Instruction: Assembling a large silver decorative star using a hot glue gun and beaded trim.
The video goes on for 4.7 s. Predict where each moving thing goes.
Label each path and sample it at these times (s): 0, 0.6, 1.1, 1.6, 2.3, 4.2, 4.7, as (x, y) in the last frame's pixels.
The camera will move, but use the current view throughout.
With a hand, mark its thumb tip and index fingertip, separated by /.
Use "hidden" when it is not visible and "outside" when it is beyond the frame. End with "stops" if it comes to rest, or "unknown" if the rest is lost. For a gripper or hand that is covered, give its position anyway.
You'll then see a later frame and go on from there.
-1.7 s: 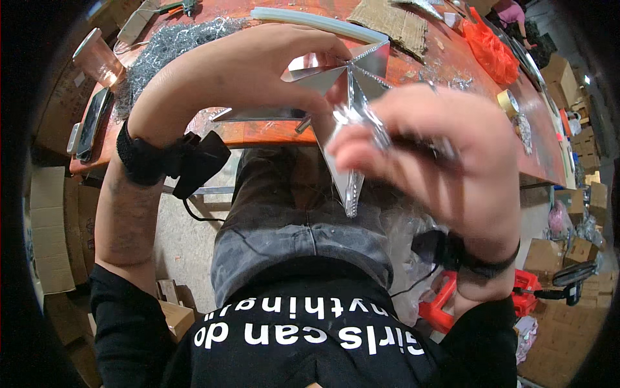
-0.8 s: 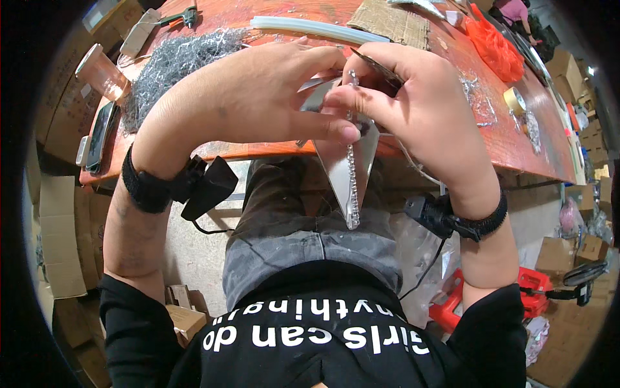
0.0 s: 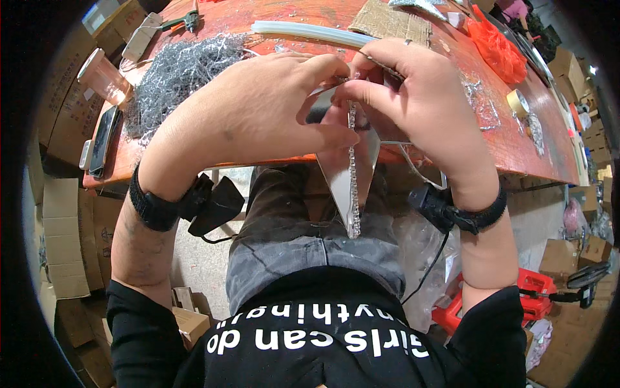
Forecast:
small metal thread snips: (386, 70) (418, 71) (404, 105) (418, 101) (387, 85) (393, 75) (427, 212)
left hand: (329, 130)/(335, 76) (329, 131)/(335, 73) (330, 129)/(334, 77) (332, 123)/(336, 72) (309, 87)/(333, 74) (314, 67)/(331, 45) (308, 187)/(318, 141)
right hand: (352, 90)/(355, 68) (386, 75)/(380, 62) (380, 106)/(367, 85) (386, 80)/(382, 56) (387, 94)/(397, 83) (385, 87)/(397, 64) (389, 216)/(381, 217)

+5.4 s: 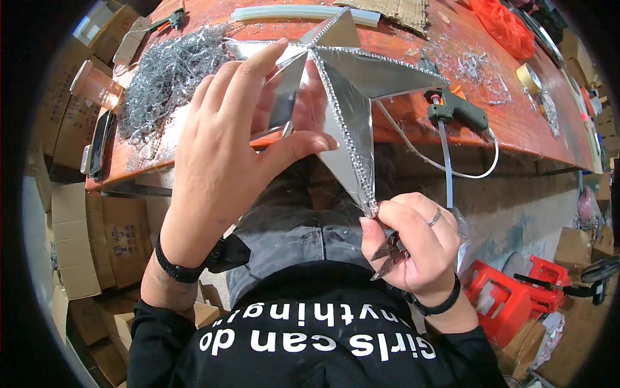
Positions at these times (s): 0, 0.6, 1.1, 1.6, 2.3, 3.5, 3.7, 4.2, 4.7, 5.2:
large silver star: (318, 70) (322, 74) (320, 74) (318, 72) (320, 72) (320, 71) (317, 70) (319, 69) (317, 65) (342, 60)
small metal thread snips: (389, 257) (406, 239) (411, 240) (413, 232) (410, 236) (402, 254) (401, 249) (433, 226) (443, 221) (436, 222)
silver beaded trim strand: (347, 136) (353, 135) (354, 133) (357, 134) (359, 131) (365, 126) (366, 126) (369, 128) (362, 120) (375, 110)
left hand: (291, 138)/(286, 47) (303, 139)/(293, 52) (307, 137)/(295, 54) (315, 142)/(300, 61) (322, 143)/(302, 60) (330, 141)/(301, 58) (330, 138)/(299, 58) (325, 134)/(297, 60) (330, 131)/(297, 55) (316, 46)/(308, 14)
right hand: (363, 222)/(380, 212) (362, 228)/(387, 209) (364, 227)/(388, 206) (369, 231)/(395, 207) (381, 220)/(402, 205) (391, 198)/(405, 201) (387, 199)/(402, 196) (385, 227)/(395, 198) (402, 199)/(399, 204) (398, 200)/(400, 204)

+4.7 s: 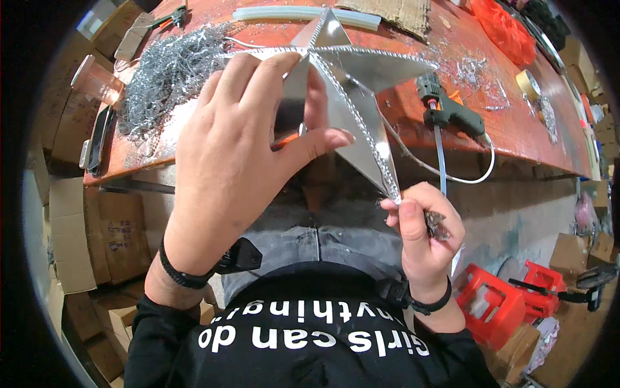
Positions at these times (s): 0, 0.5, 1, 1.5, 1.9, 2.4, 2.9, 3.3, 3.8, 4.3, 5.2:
large silver star: (316, 68) (340, 62) (328, 75) (326, 73) (324, 74) (325, 70) (316, 63) stops
small metal thread snips: (436, 226) (429, 226) (423, 227) (418, 233) (415, 235) (417, 227) (548, 239) (567, 228) (569, 214) (542, 158) (497, 101)
silver beaded trim strand: (358, 124) (372, 114) (357, 128) (355, 130) (352, 131) (355, 121) (352, 129) stops
left hand: (326, 133)/(296, 57) (316, 49)/(309, 17) (327, 67)/(307, 39) (324, 58)/(302, 44) (324, 51)/(303, 41) (308, 23)/(305, 35) (93, 117)/(101, 131) (180, 125)/(188, 131) (190, 126)/(189, 146) (192, 127)/(203, 125) (185, 91)/(189, 79)
right hand: (396, 203)/(393, 207) (392, 204)/(394, 208) (385, 211)/(391, 215) (376, 219)/(385, 216) (374, 218)/(382, 218) (380, 210)/(387, 213) (575, 230)/(575, 226) (585, 212)/(574, 212) (579, 192)/(562, 205) (527, 136)/(526, 136) (497, 110)/(501, 110)

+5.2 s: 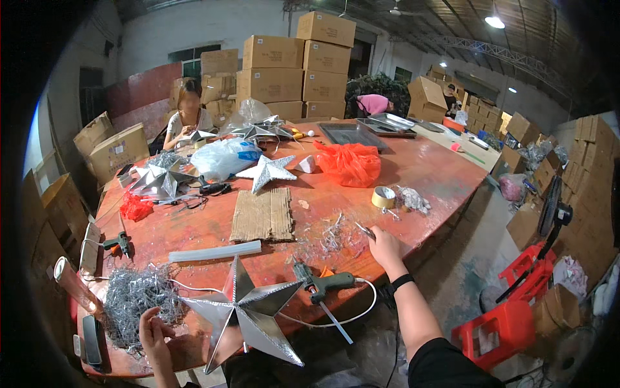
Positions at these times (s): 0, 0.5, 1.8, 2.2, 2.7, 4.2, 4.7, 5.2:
small metal thread snips: (366, 231) (374, 231) (376, 231) (376, 231) (379, 228) (382, 228) (387, 227) (381, 227)
left hand: (155, 320)/(155, 310) (162, 320)/(159, 317) (170, 322)/(172, 320) (170, 321)/(173, 320) (171, 322)/(173, 320) (173, 325)/(175, 324) stops
right hand: (370, 237)/(373, 234) (373, 234)/(376, 229) (372, 233)/(375, 229) (374, 230)/(377, 227) (376, 228)/(378, 228) (378, 231)/(381, 222) (383, 227)/(386, 223) (378, 231)/(378, 222)

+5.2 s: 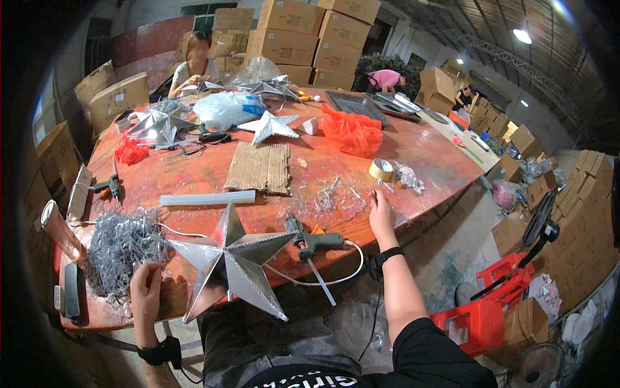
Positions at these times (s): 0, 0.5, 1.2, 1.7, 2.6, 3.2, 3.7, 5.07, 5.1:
dark green hot glue gun: (313, 240) (313, 240) (313, 240) (315, 243) (286, 250) (270, 262) (274, 270) (305, 315) (305, 317)
small metal thread snips: (375, 198) (370, 202) (367, 205) (327, 240) hidden hidden hidden hidden hidden
left hand: (157, 273)/(158, 271) (158, 272)/(158, 270) (160, 273)/(161, 270) (176, 296)/(164, 266) (158, 312)/(146, 277) (137, 275)/(149, 268) (145, 276)/(157, 275) (150, 276)/(162, 278) (150, 276)/(161, 278)
right hand: (371, 201)/(373, 192) (363, 200)/(371, 203) (354, 208)/(356, 201) (332, 252)/(318, 231) (299, 289)/(302, 250) (269, 305)/(292, 264) (277, 315)/(297, 270) (318, 358)/(322, 309) (319, 361)/(323, 311)

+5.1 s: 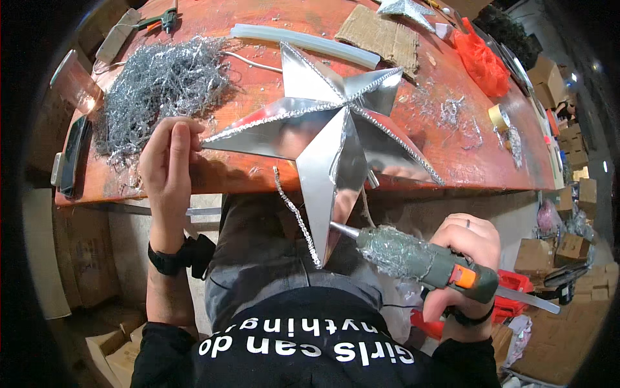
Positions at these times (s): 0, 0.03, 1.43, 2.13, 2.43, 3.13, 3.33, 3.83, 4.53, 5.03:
dark green hot glue gun: (423, 262) (423, 265) (475, 227) (445, 140) (455, 150) (455, 150) (455, 150) (455, 150) (455, 150) hidden
small metal thread snips: hidden hidden hidden hidden hidden (394, 376) (393, 325) (392, 322) (389, 317) (414, 113)
silver beaded trim strand: (298, 217) (298, 217) (298, 217) (291, 210) (273, 291) (314, 281) (314, 281) (318, 291) (361, 299) (362, 185)
left hand: (180, 126)/(198, 131) (180, 125)/(198, 130) (223, 216)/(228, 222) (263, 192)/(275, 201) (245, 304)/(259, 301) (271, 138)/(294, 85) (266, 189)/(261, 170) (310, 342)/(305, 334) (281, 137)/(350, 58) (288, 143)/(334, 87)
right hand: (403, 322)/(439, 258) (404, 327)/(438, 261) (469, 264)/(468, 221) (453, 166)/(457, 137) (409, 253)/(414, 218) (368, 362)/(367, 356) (359, 315)/(369, 308) (331, 288)/(318, 290) (368, 295)/(354, 287) (371, 125)/(365, 128)

